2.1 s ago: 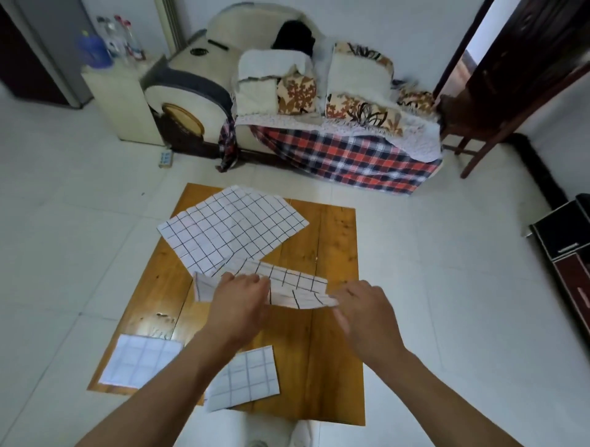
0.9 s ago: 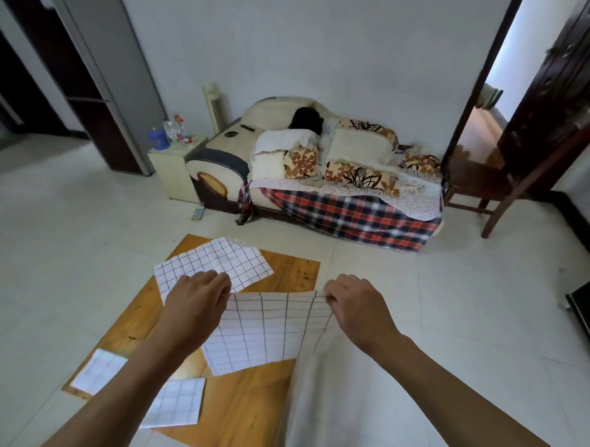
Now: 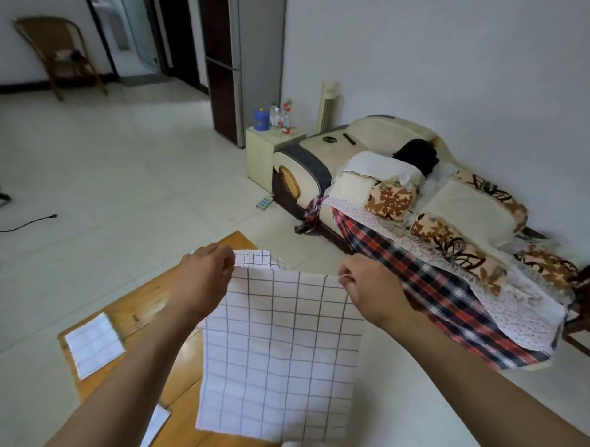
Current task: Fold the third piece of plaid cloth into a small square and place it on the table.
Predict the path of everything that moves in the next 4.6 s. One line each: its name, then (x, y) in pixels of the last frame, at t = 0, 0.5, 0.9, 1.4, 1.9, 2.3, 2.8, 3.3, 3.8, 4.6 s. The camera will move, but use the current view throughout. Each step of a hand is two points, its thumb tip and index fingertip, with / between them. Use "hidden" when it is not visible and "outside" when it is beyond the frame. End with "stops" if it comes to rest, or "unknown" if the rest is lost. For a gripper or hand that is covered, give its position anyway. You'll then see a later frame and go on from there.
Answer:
white grid-patterned cloth: (279, 348) (277, 259) (266, 267) (268, 310) (278, 346) (294, 372) (292, 383) (290, 386) (289, 387) (258, 355)
left hand: (226, 268)/(228, 268) (217, 216)/(217, 216) (237, 300)/(243, 293) (278, 389)/(281, 385) (289, 417)/(292, 413) (264, 394)/(263, 393) (247, 390)/(248, 388) (242, 385)/(236, 381) (242, 388)/(230, 377) (213, 349)/(209, 349)
right hand: (343, 277)/(343, 280) (322, 199)/(326, 198) (333, 238)/(334, 236) (343, 313)/(343, 314) (344, 338)/(346, 340) (319, 325)/(320, 325) (299, 325)/(301, 327) (293, 324)/(289, 321) (287, 334)/(278, 326) (261, 305)/(258, 301)

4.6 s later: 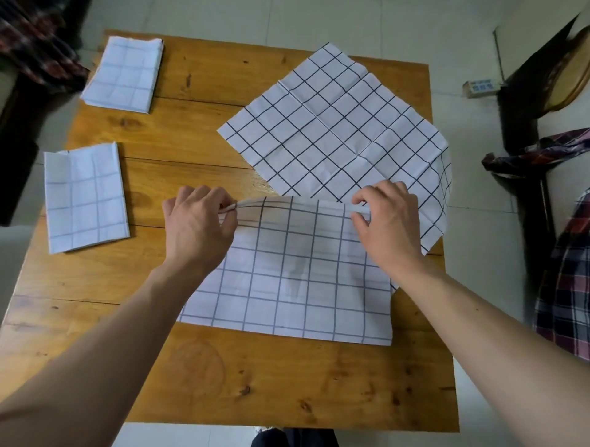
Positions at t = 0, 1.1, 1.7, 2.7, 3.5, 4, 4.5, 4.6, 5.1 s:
white grid-patterned cloth: (293, 271) (286, 250) (286, 250) (286, 250) (286, 250) (286, 250) (277, 244) (278, 245) (299, 255)
left hand: (229, 210)/(225, 206) (291, 327)/(281, 296) (287, 329)/(283, 295) (211, 321)/(215, 296) (164, 325)/(173, 297) (169, 344)/(181, 311) (180, 327)/(177, 323) (186, 331)/(183, 330) (242, 362)/(238, 344)
right hand: (355, 215)/(357, 205) (306, 323)/(314, 286) (375, 335)/(369, 300) (304, 331)/(293, 303) (279, 330)/(285, 312) (285, 328)/(288, 311) (281, 323)/(289, 294) (266, 338)/(279, 294) (299, 345)/(288, 337)

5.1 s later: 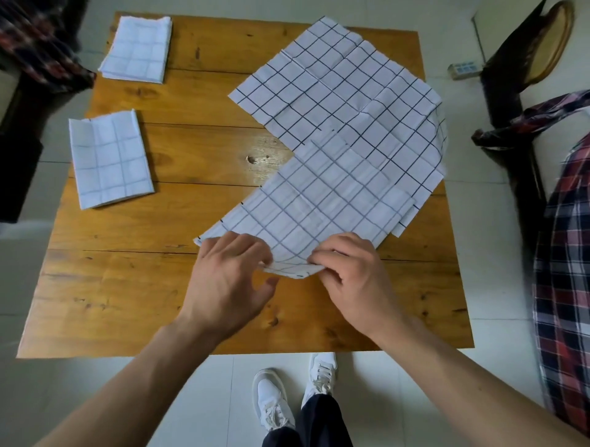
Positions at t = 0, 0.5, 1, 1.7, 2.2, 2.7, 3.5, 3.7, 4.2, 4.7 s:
white grid-patterned cloth: (312, 207) (320, 244) (315, 258) (319, 240) (317, 216) (317, 213) stops
left hand: (272, 283)/(268, 266) (258, 314)/(260, 303) (261, 308)/(256, 287) (256, 253)/(258, 249) (260, 225)/(254, 235) (258, 226)/(256, 234) (255, 233)/(252, 229) (256, 232)/(254, 229) (261, 234)/(262, 225) (341, 247)/(335, 219)
right hand: (323, 265)/(312, 259) (370, 285)/(360, 273) (378, 284)/(362, 268) (372, 275)/(370, 255) (382, 241)/(381, 243) (377, 228)/(379, 235) (377, 232)/(379, 234) (377, 230)/(380, 233) (353, 252)/(356, 220) (349, 252)/(358, 206)

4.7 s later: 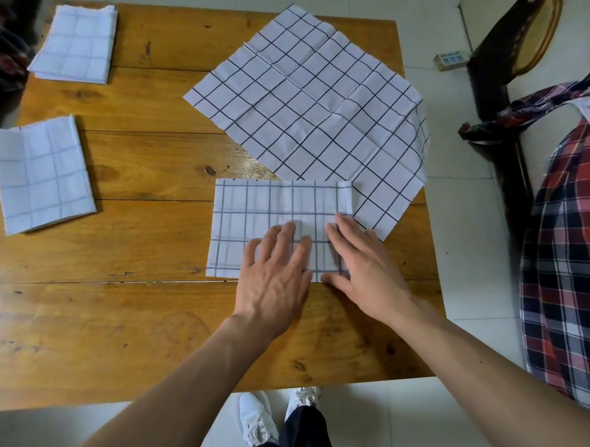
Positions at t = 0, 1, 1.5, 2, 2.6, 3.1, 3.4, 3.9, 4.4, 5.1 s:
white grid-patterned cloth: (281, 229) (281, 229) (281, 229) (282, 229) (263, 243) (287, 267) (272, 278) (272, 282) (272, 272) (270, 251)
left hand: (310, 269)/(304, 236) (217, 273)/(226, 244) (239, 293)/(249, 257) (224, 271)/(230, 260) (248, 301)/(241, 298) (219, 312)/(219, 308) (230, 344)/(223, 347) (224, 350)/(236, 312) (224, 323)/(224, 304) (232, 276)/(207, 244)
right hand: (320, 274)/(329, 221) (350, 281)/(337, 190) (308, 269)/(309, 224) (304, 258)/(311, 224) (272, 290)/(266, 278) (324, 305)/(311, 298) (317, 314)/(311, 296) (327, 310)/(315, 289) (333, 297)/(322, 284) (324, 266)/(324, 267)

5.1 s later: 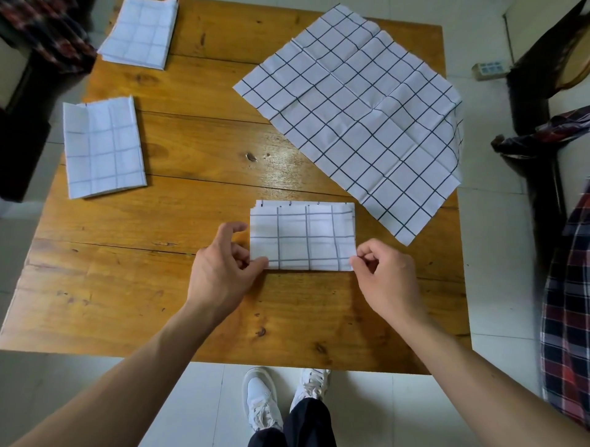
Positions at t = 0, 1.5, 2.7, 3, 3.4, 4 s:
left hand: (266, 256)/(246, 224) (262, 260)/(264, 247) (266, 261)/(275, 228) (256, 258)/(266, 228) (276, 259)/(293, 222) (285, 242)/(270, 202)
right hand: (353, 256)/(353, 258) (356, 262)/(323, 224) (340, 268)/(338, 207) (348, 269)/(338, 210) (351, 269)/(340, 205) (352, 270)/(340, 205)

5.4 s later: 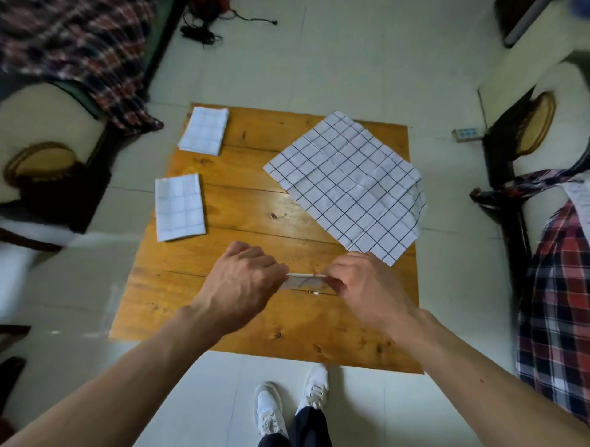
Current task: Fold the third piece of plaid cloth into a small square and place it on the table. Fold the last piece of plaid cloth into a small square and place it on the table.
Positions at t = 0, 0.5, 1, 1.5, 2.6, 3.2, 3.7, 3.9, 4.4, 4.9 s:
white grid-patterned cloth: (304, 281) (208, 341) outside outside (136, 290) (181, 287) stops
left hand: (281, 273)/(279, 278) (39, 326)/(104, 304) unknown
right hand: (323, 280)/(323, 280) (277, 303)/(277, 304) outside outside (163, 262)/(159, 269) (216, 253)/(226, 237) (112, 270)/(144, 227) (81, 415)/(138, 335) unknown

